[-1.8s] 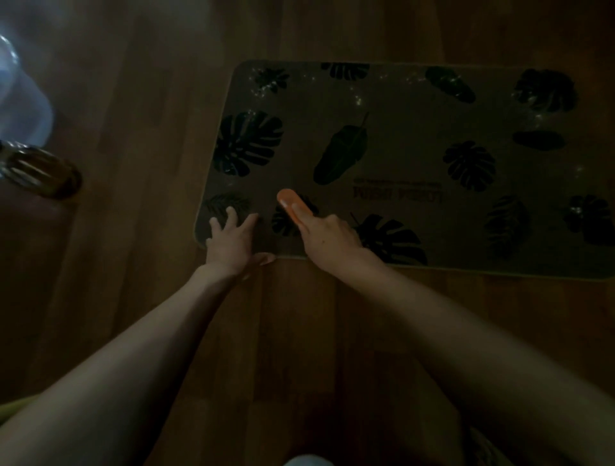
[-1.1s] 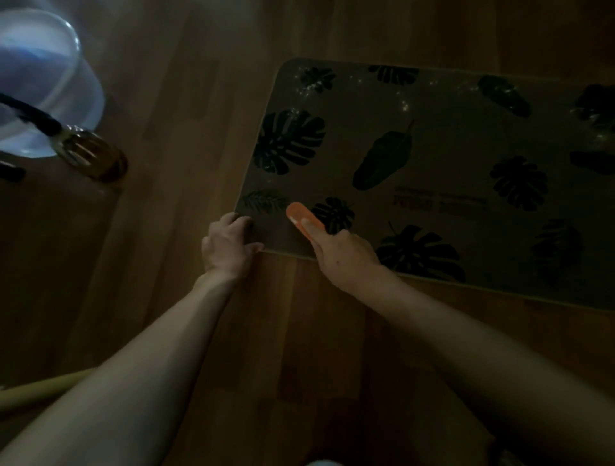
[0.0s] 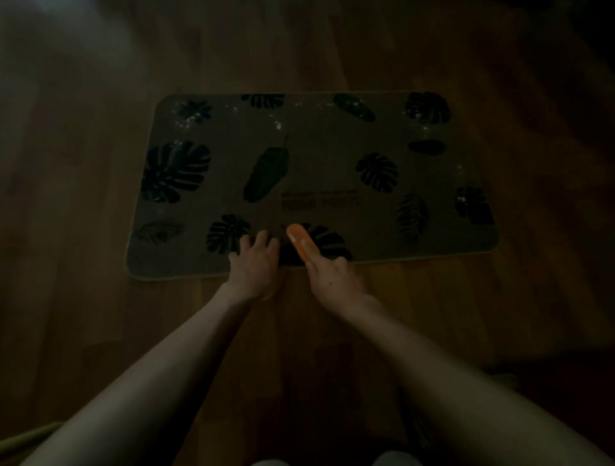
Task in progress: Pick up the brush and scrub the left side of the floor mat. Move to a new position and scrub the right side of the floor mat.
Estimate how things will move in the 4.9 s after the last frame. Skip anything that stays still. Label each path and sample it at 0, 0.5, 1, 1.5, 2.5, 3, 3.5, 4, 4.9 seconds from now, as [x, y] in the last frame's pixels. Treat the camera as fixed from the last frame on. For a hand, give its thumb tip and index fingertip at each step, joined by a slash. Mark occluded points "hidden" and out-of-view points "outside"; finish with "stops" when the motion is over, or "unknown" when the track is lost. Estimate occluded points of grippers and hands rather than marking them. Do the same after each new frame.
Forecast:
orange scrub brush: [306, 246] [357, 247] [424, 244] [445, 221] hidden hidden hidden hidden hidden
left hand: [286, 266]/[276, 243] [309, 261]/[290, 227] [314, 259]/[294, 229] [393, 201]/[386, 184] unknown
right hand: [309, 260]/[304, 228] [354, 263]/[356, 237] [422, 256]/[427, 232] [445, 228]/[449, 209] unknown

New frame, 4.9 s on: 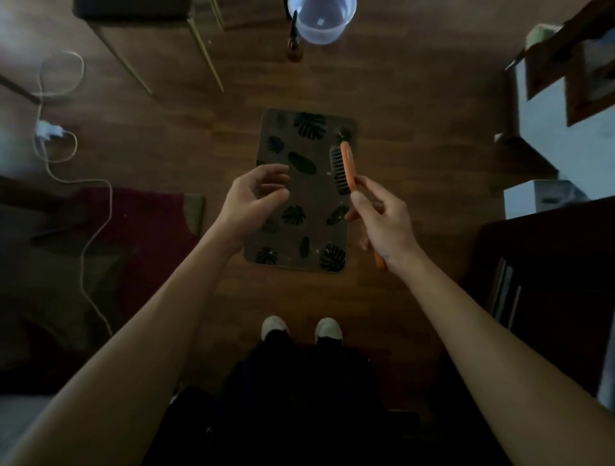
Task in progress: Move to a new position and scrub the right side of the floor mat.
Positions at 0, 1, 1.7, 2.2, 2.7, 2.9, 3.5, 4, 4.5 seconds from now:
orange scrub brush: [353, 191] [285, 252] [258, 247] [273, 260] [274, 254] [279, 264] [283, 261] [283, 250] [297, 268]
left hand: [289, 191]/[290, 171] [258, 256]/[255, 246] [252, 262]/[246, 255] [254, 261]/[251, 247] [257, 261]/[254, 250] [265, 263]/[257, 247] [268, 264]/[261, 246] [274, 266]/[266, 246] [278, 262]/[267, 247]
right hand: [356, 193]/[357, 174] [289, 257]/[286, 247] [260, 251]/[256, 243] [276, 267]/[273, 257] [278, 261]/[275, 251] [283, 272]/[280, 261] [287, 268]/[283, 258] [286, 256]/[282, 246] [300, 277]/[298, 265]

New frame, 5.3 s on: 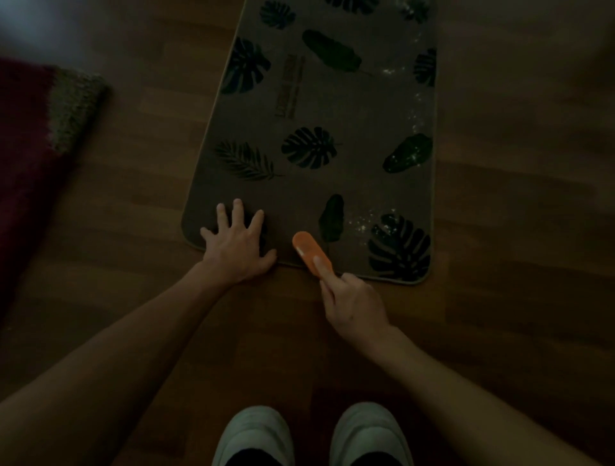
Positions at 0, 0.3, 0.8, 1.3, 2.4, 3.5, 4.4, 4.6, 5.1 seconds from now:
orange scrub brush: [315, 257] [307, 215] [335, 260] [341, 207] [367, 251] [386, 262] [399, 263] [416, 229] [437, 258]
left hand: [278, 251]/[261, 207] [280, 250]/[262, 208] [286, 249]/[279, 207] [286, 250]/[294, 207] [317, 241]/[321, 208] [347, 260]/[326, 206] [365, 278]/[364, 214] stops
right hand: [322, 280]/[319, 249] [315, 230]/[310, 206] [345, 283]/[339, 251] [348, 222]/[347, 199] [372, 271]/[369, 241] [391, 281]/[389, 252] [405, 286]/[401, 254] [419, 248]/[420, 221] [438, 280]/[440, 250]

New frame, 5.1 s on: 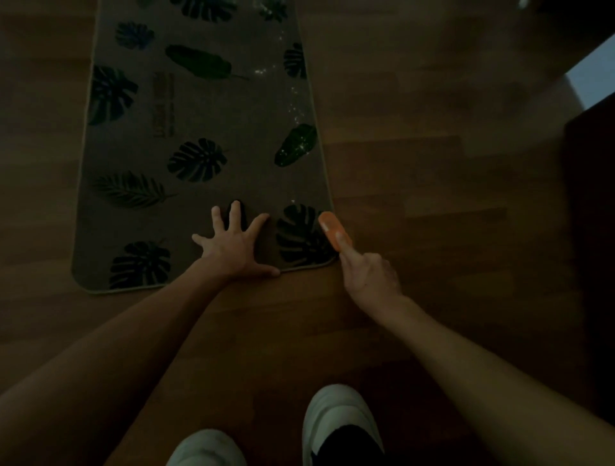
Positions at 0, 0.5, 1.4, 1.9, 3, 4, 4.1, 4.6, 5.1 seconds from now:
orange scrub brush: [337, 234] [291, 250] [272, 226] [320, 243] [237, 239] [223, 243] [204, 233] [287, 249] [260, 262]
left hand: [280, 273]/[266, 212] [274, 273]/[244, 212] [274, 272]/[238, 212] [273, 273]/[239, 214] [216, 276]/[184, 215] [176, 277]/[169, 221] [176, 278]/[168, 221] [181, 276]/[174, 223] [212, 274]/[211, 229]
right hand: [342, 254]/[339, 226] [301, 269]/[291, 239] [281, 245]/[269, 216] [331, 264]/[326, 234] [248, 256]/[236, 227] [232, 256]/[222, 232] [211, 243]/[200, 220] [299, 268]/[291, 239] [273, 279]/[258, 247]

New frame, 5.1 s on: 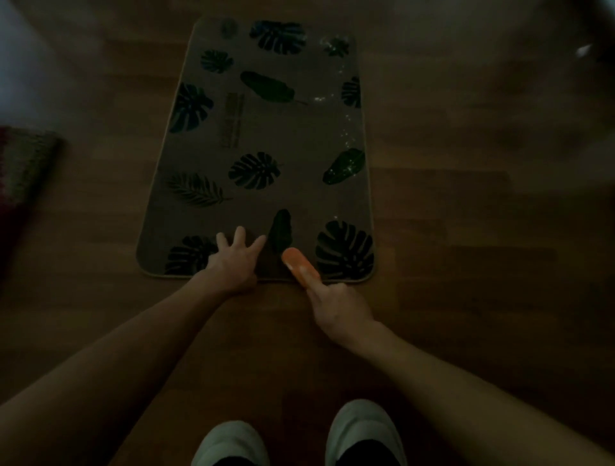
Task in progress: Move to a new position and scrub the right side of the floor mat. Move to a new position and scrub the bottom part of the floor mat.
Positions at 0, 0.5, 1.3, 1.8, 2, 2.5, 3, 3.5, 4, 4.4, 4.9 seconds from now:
orange scrub brush: [304, 269] [385, 255] [344, 180] hidden hidden hidden hidden outside [368, 134] [352, 192] [336, 209]
left hand: [256, 274]/[260, 233] [290, 267]/[268, 240] [314, 178]/[311, 158] unknown
right hand: [313, 286]/[303, 255] [390, 273]/[387, 246] [351, 197]/[350, 175] unknown

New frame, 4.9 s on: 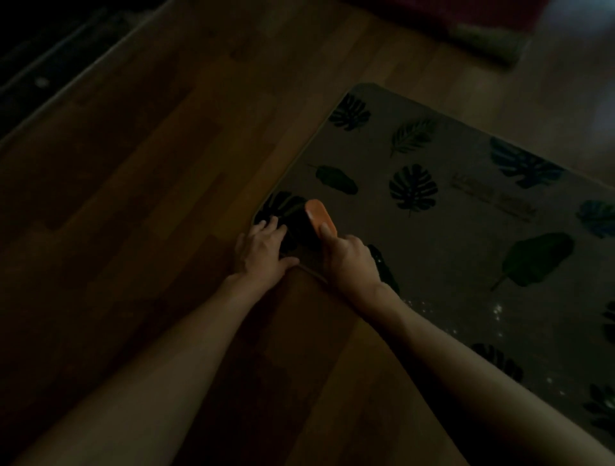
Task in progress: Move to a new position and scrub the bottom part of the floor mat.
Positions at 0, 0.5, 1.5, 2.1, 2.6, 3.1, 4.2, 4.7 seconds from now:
orange scrub brush: [323, 222] [319, 230] [337, 222] [358, 232] [366, 282] [378, 270] [330, 273] [392, 296]
left hand: [297, 256]/[283, 222] [296, 256]/[281, 223] [294, 256]/[282, 222] [314, 260]/[328, 226] [308, 264]/[327, 226] [334, 264]/[329, 229] [291, 254]/[316, 232] [356, 285]/[341, 233]
right hand: [322, 249]/[319, 219] [316, 259]/[317, 224] [336, 251]/[336, 216] [356, 261]/[356, 226] [370, 313]/[366, 272] [378, 297]/[376, 261] [337, 299]/[327, 263] [398, 322]/[391, 284]

